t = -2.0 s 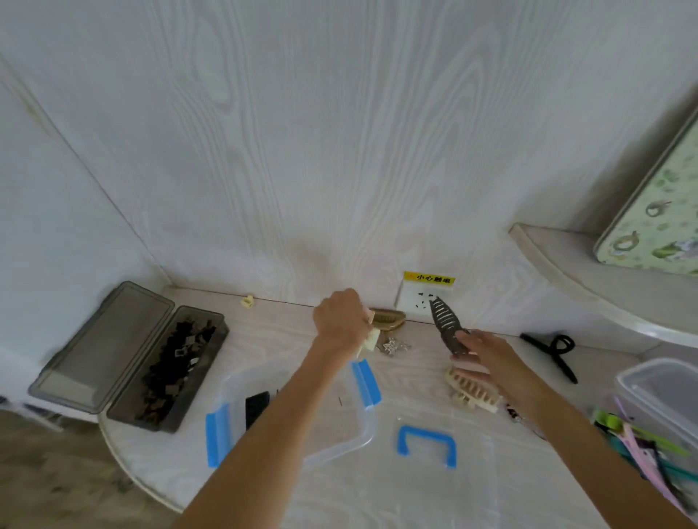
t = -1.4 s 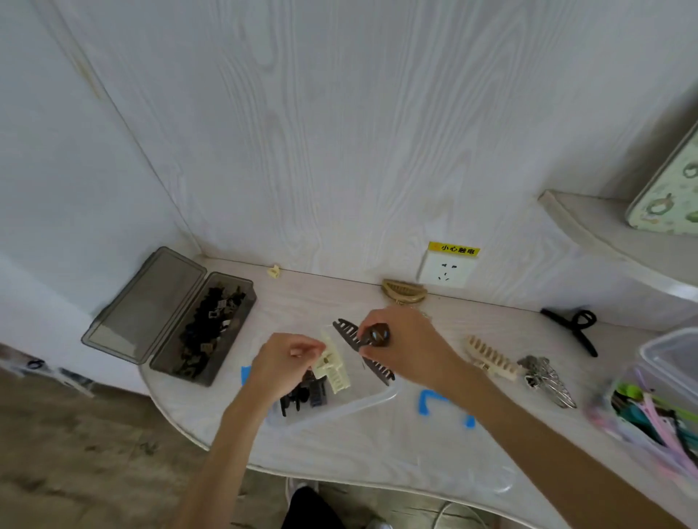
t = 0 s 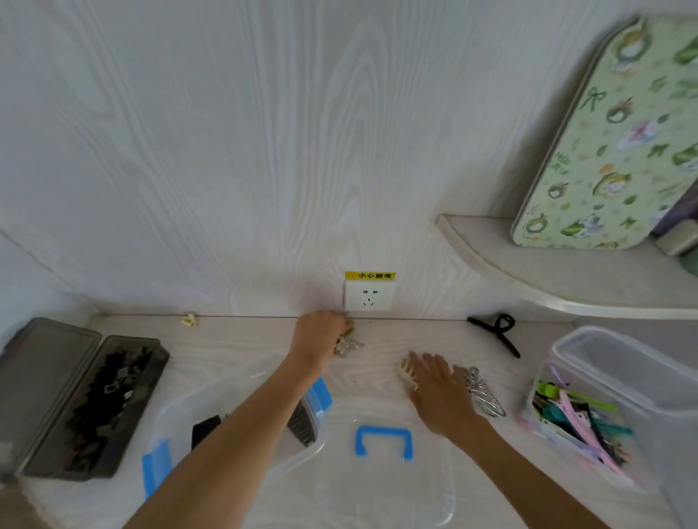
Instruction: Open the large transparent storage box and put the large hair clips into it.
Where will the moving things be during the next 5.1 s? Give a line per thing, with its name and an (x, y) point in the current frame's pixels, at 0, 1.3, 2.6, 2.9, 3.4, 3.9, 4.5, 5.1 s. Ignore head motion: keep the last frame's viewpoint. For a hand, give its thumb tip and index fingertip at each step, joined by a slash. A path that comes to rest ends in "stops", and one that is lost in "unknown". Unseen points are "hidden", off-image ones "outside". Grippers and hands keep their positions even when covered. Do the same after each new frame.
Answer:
cream rectangular claw clip: hidden hidden (253, 430) (265, 400) stops
tan curved claw clip: (345, 325) (201, 451) hidden hidden (203, 417) stops
beige long-toothed claw clip: (409, 372) (228, 437) hidden (233, 418) stops
small silver hair clip: (348, 346) (348, 346) (275, 441) (267, 447) hidden hidden hidden hidden
large silver wire claw clip: (482, 393) (482, 393) (482, 393) (482, 393) (464, 384) (437, 380) (431, 385) (370, 364)
large black looped claw clip: (497, 332) (497, 332) (497, 332) (497, 332) (497, 332) (497, 332) (459, 354) (433, 327)
left hand: (339, 327)/(338, 334) (173, 444)/(172, 435) (240, 448)/(240, 416) (236, 445)/(224, 417) (339, 383)/(343, 362) (397, 384)/(439, 354) (413, 381)/(445, 362) (381, 374)/(377, 349)
right hand: (411, 382)/(414, 347) (218, 440)/(215, 403) (279, 426)/(264, 428) (266, 421)/(257, 431) (472, 413)/(481, 374) (491, 368)/(504, 337) (462, 361)/(467, 355) (425, 329)/(450, 304)

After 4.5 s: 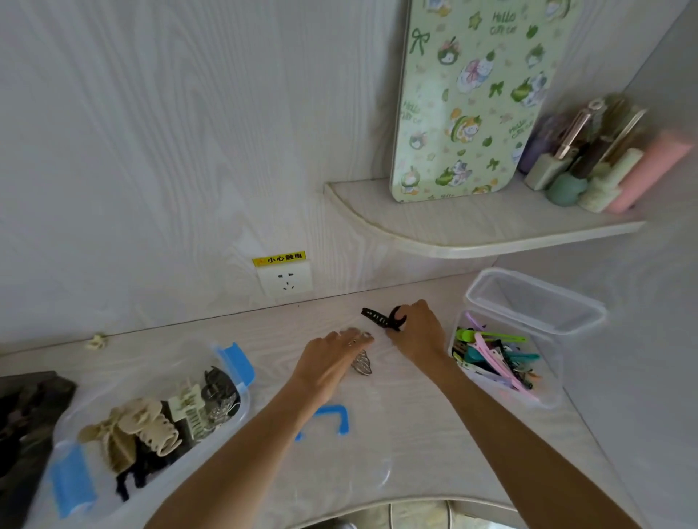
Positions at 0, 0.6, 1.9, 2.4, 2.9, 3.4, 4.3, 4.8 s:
large clear storage box with blue latches: (153, 428) (153, 428) (153, 428) (166, 427) (189, 383) (244, 340) (262, 334) (262, 334)
large silver wire claw clip: (359, 354) (281, 342) (284, 351) stops
large black looped claw clip: (385, 319) (343, 297) (180, 366) (186, 379) (290, 310) stops
tiny black claw clip: hidden (329, 369) (329, 369) (329, 369) (329, 369) (360, 356) (63, 340) (91, 340)
left hand: (341, 354)/(370, 330) (286, 355)/(281, 330) (145, 416)/(151, 398) (80, 469)/(50, 448) (104, 399)/(98, 384) (178, 343)/(174, 334) (24, 381)/(40, 358) (95, 341)/(85, 333)
right hand: (388, 325)/(393, 319) (331, 301)/(354, 272) (165, 389)/(157, 368) (201, 386)/(181, 377) (342, 341)/(334, 326) (360, 355)/(365, 359) (79, 348)/(59, 346) (108, 337)/(94, 336)

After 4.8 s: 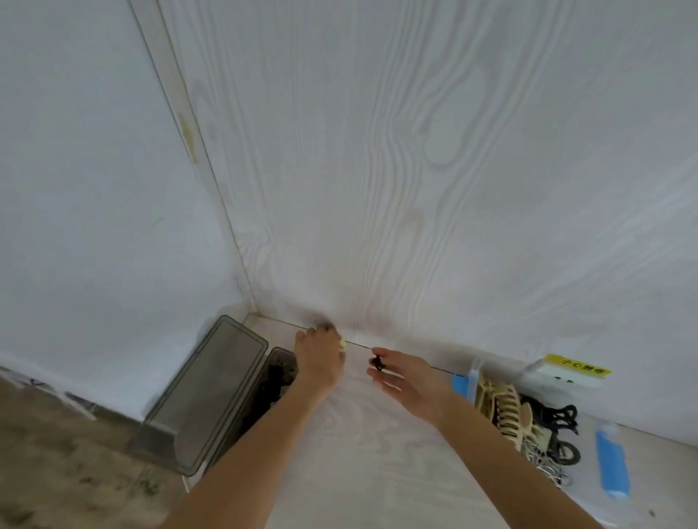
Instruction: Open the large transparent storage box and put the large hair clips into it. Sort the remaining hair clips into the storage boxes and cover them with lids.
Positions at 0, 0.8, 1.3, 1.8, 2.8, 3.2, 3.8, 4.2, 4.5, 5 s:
tiny pale yellow claw clip: (341, 345) (267, 434) (303, 468) stops
left hand: (344, 346)/(333, 332) (270, 450)/(266, 417) outside outside (678, 501)/(627, 448) outside outside outside outside outside
right hand: (381, 362)/(370, 354) (321, 418)/(304, 417) outside outside outside outside outside outside outside outside

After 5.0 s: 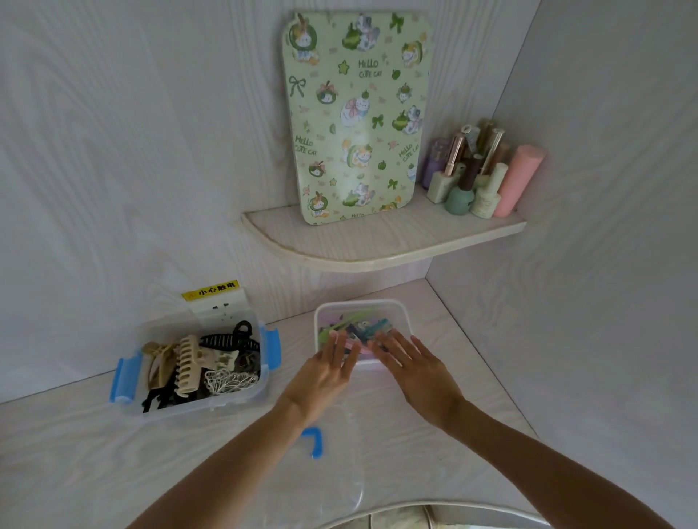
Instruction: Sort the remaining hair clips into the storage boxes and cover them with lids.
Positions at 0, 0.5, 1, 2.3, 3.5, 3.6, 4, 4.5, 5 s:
large clear storage box with blue latches: (199, 368) (199, 368) (199, 368) (199, 368) (199, 368) (199, 368) (208, 380) (218, 392) (228, 394)
clear lid with blue handle: (303, 453) (303, 453) (303, 453) (303, 453) (194, 363) (195, 348) (208, 362) (217, 376) (223, 378)
small clear lidded box of colorful clips: (363, 332) (363, 333) (361, 309) (410, 295) stops
left hand: (323, 364)/(357, 337) (326, 384)/(354, 358) (343, 319)/(333, 299) (321, 377)/(329, 374) (102, 384)/(108, 380) (113, 365)/(103, 362) (123, 395)/(128, 402) (138, 406)/(132, 421) (140, 406)/(137, 421)
right hand: (403, 387)/(378, 348) (402, 378)/(389, 346) (404, 322)/(410, 297) (381, 371)/(378, 381) (244, 348)/(257, 318) (237, 334)/(254, 306) (254, 340)/(265, 315) (253, 363)/(268, 372) (264, 352)/(285, 361)

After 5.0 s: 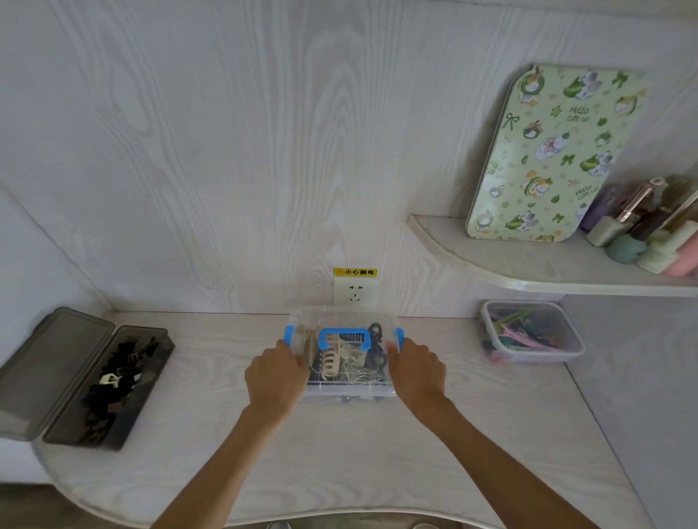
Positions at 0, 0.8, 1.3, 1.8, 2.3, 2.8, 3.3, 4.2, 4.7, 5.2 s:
large clear storage box with blue latches: (344, 362) (438, 333) stops
clear lid with blue handle: (344, 348) (444, 321) stops
smoky gray hinged storage box: (111, 385) (111, 385) (111, 385) (111, 385) (182, 383) (301, 366) (301, 368) (300, 367) (387, 311) (450, 304)
left hand: (293, 344)/(286, 355) (448, 349)/(396, 312) (306, 361)/(286, 343) (49, 454)/(31, 468) (107, 415)/(96, 385) (245, 340)/(256, 346) (271, 405)/(275, 375) (242, 382)/(241, 383) (327, 316)/(326, 308) (407, 307)/(404, 305)
right hand: (390, 336)/(402, 351) (486, 351)/(477, 362) (356, 382)/(352, 399) (160, 344)/(174, 328) (227, 324)/(230, 331) (338, 335)/(343, 354) (324, 400)/(320, 357) (340, 370)/(348, 366) (457, 328)/(446, 329) (513, 314)/(502, 325)

